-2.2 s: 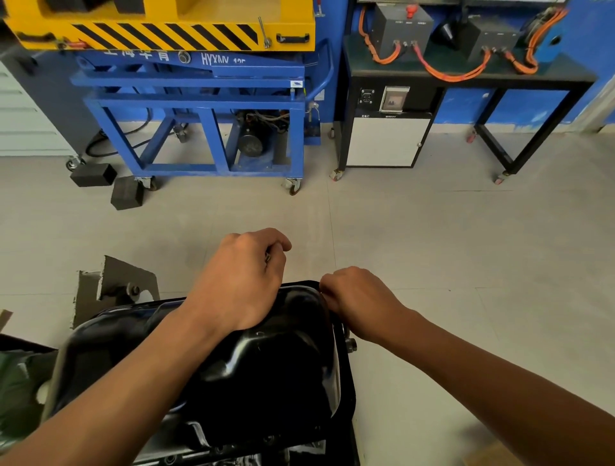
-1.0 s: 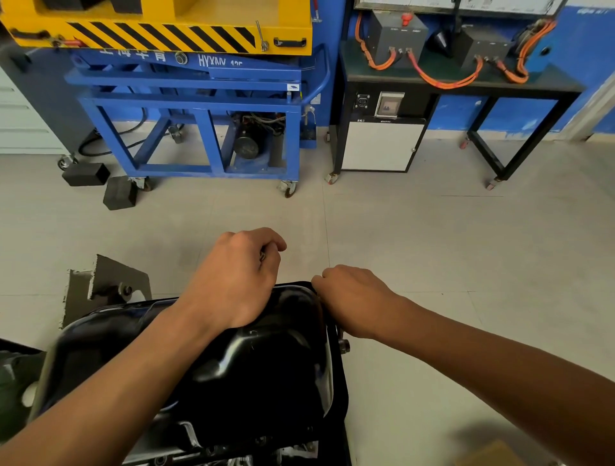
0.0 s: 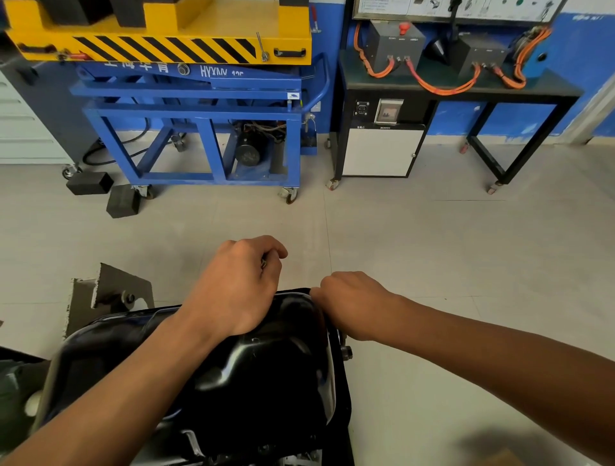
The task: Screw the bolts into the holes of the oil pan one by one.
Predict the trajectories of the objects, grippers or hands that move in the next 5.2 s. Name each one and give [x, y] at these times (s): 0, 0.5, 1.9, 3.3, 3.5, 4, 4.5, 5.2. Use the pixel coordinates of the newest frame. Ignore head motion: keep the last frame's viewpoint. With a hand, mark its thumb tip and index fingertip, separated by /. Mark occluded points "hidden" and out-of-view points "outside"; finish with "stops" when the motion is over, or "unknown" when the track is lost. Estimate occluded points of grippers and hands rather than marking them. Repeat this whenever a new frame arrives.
handful of small bolts: [263, 261] [264, 261] [263, 260] [286, 237] [294, 249] [292, 262] [279, 254] [264, 244]
left hand: [271, 247]/[288, 254] [270, 247]/[285, 254] [269, 246]/[286, 254] [293, 199]/[322, 225] [304, 210]/[333, 237] [305, 241]/[325, 260] [306, 222]/[333, 247] [282, 223]/[306, 244]
right hand: [340, 299]/[328, 300] [343, 299]/[336, 304] [329, 300]/[333, 302] [303, 234]/[289, 223] [309, 248]/[302, 243] [305, 255]/[300, 255] [340, 260]/[340, 249] [332, 331]/[322, 324]

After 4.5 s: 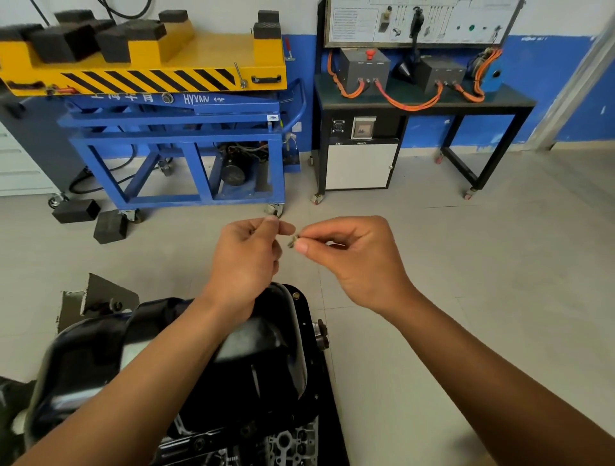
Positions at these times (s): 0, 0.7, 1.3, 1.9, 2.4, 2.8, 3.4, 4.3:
handful of small bolts: [248, 244] [236, 238] [238, 238] [236, 237] [238, 237] [236, 238] [241, 239] [264, 253]
small metal bolt: [293, 240] hidden hidden hidden hidden hidden hidden [304, 323]
left hand: [271, 216]/[295, 236] [251, 219]/[273, 236] [254, 219]/[275, 237] [253, 221]/[275, 237] [253, 221]/[274, 237] [254, 220]/[275, 238] [257, 222]/[278, 238] [269, 219]/[297, 230]
right hand: [299, 244]/[296, 233] [306, 319]/[298, 315] [319, 318]/[311, 321] [308, 319]/[302, 322] [307, 321]/[310, 325] [302, 315]/[311, 320] [307, 322]/[311, 320] [274, 251]/[261, 240]

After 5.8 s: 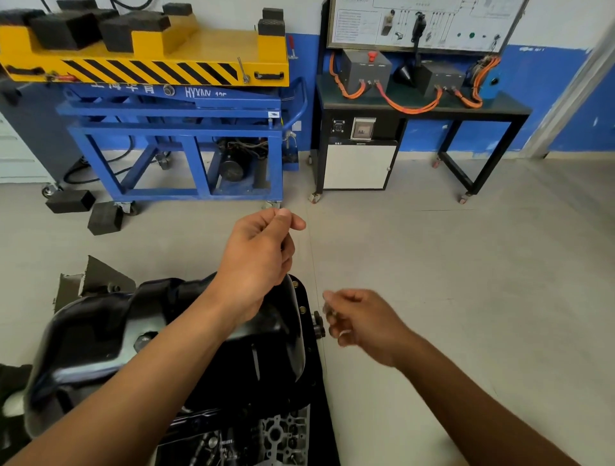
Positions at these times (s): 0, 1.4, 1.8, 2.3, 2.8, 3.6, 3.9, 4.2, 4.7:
small metal bolt: [328, 309] hidden [313, 353] hidden hidden [311, 348] stops
right hand: [322, 295]/[325, 312] [310, 329]/[304, 346] [309, 358]/[305, 342] [312, 351]/[304, 340] [310, 361]/[303, 341] [311, 352]/[305, 341] [310, 353]/[306, 343] [312, 351]/[304, 343] [304, 343]/[309, 337]

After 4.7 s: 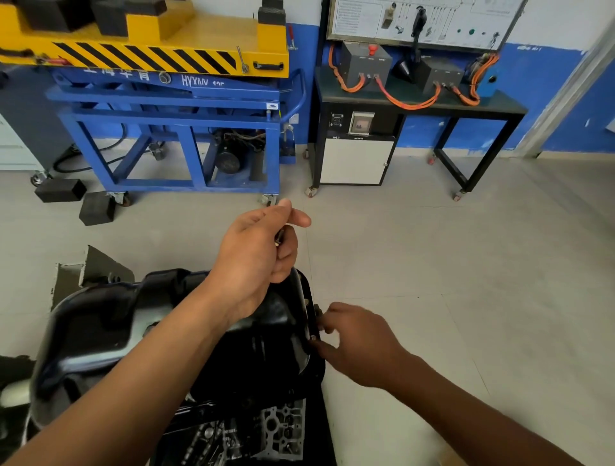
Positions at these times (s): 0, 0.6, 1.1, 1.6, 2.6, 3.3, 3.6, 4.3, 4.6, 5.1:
handful of small bolts: [280, 237] [278, 351] hidden hidden hidden hidden hidden hidden hidden hidden
left hand: [285, 202]/[310, 226] [277, 295]/[320, 331] [293, 411]/outside [283, 409]/[305, 410] [253, 415]/[269, 413] [246, 410]/[266, 405] [250, 411]/[270, 406] [241, 412]/[260, 406] [230, 417]/[249, 411] [232, 413]/[250, 408]
right hand: [308, 334]/[312, 328] [273, 361]/[264, 371] [293, 451]/[271, 447] [329, 375]/[335, 395] [309, 364]/[326, 367] [309, 374]/[325, 384] [314, 368]/[328, 381] [312, 367]/[336, 388] [309, 371]/[327, 383] [300, 375]/[317, 366]

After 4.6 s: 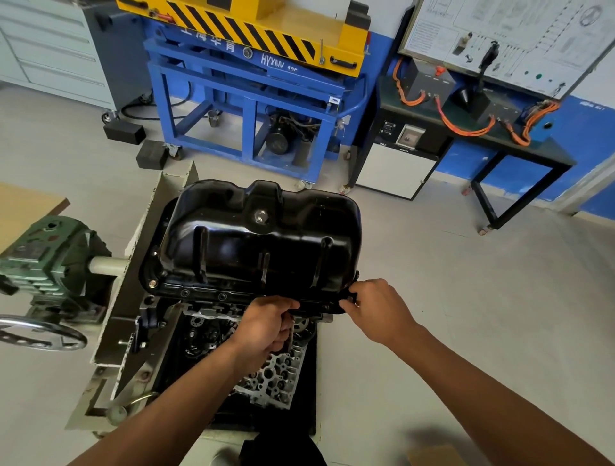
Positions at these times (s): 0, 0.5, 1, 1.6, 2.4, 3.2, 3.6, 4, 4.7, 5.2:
left hand: [282, 307]/[296, 307] [282, 306]/[296, 307] [282, 307]/[296, 307] [274, 308]/[289, 309] [280, 305]/[295, 305] [277, 297]/[289, 297] [277, 297]/[292, 301] stops
right hand: [344, 297]/[357, 309] [337, 297]/[349, 298] [344, 298]/[345, 306] [354, 292]/[349, 295] [352, 297]/[345, 301] [352, 294]/[353, 307] [352, 295]/[355, 309] [347, 291]/[356, 300] [359, 308]/[357, 299] [357, 299]/[357, 312]

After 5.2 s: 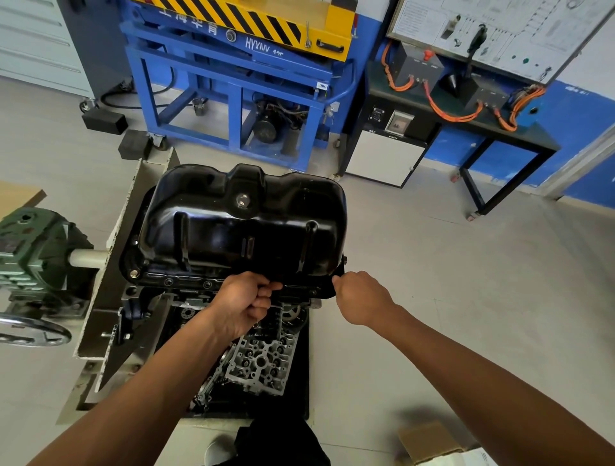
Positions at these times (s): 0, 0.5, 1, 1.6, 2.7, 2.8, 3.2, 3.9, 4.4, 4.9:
right hand: [345, 285]/[345, 297] [336, 269]/[348, 295] [333, 281]/[336, 292] [335, 282]/[338, 291] [340, 282]/[352, 296] [341, 281]/[353, 296] [337, 281]/[351, 296] [343, 284]/[353, 297] [346, 282]/[330, 285] [338, 289]/[329, 286]

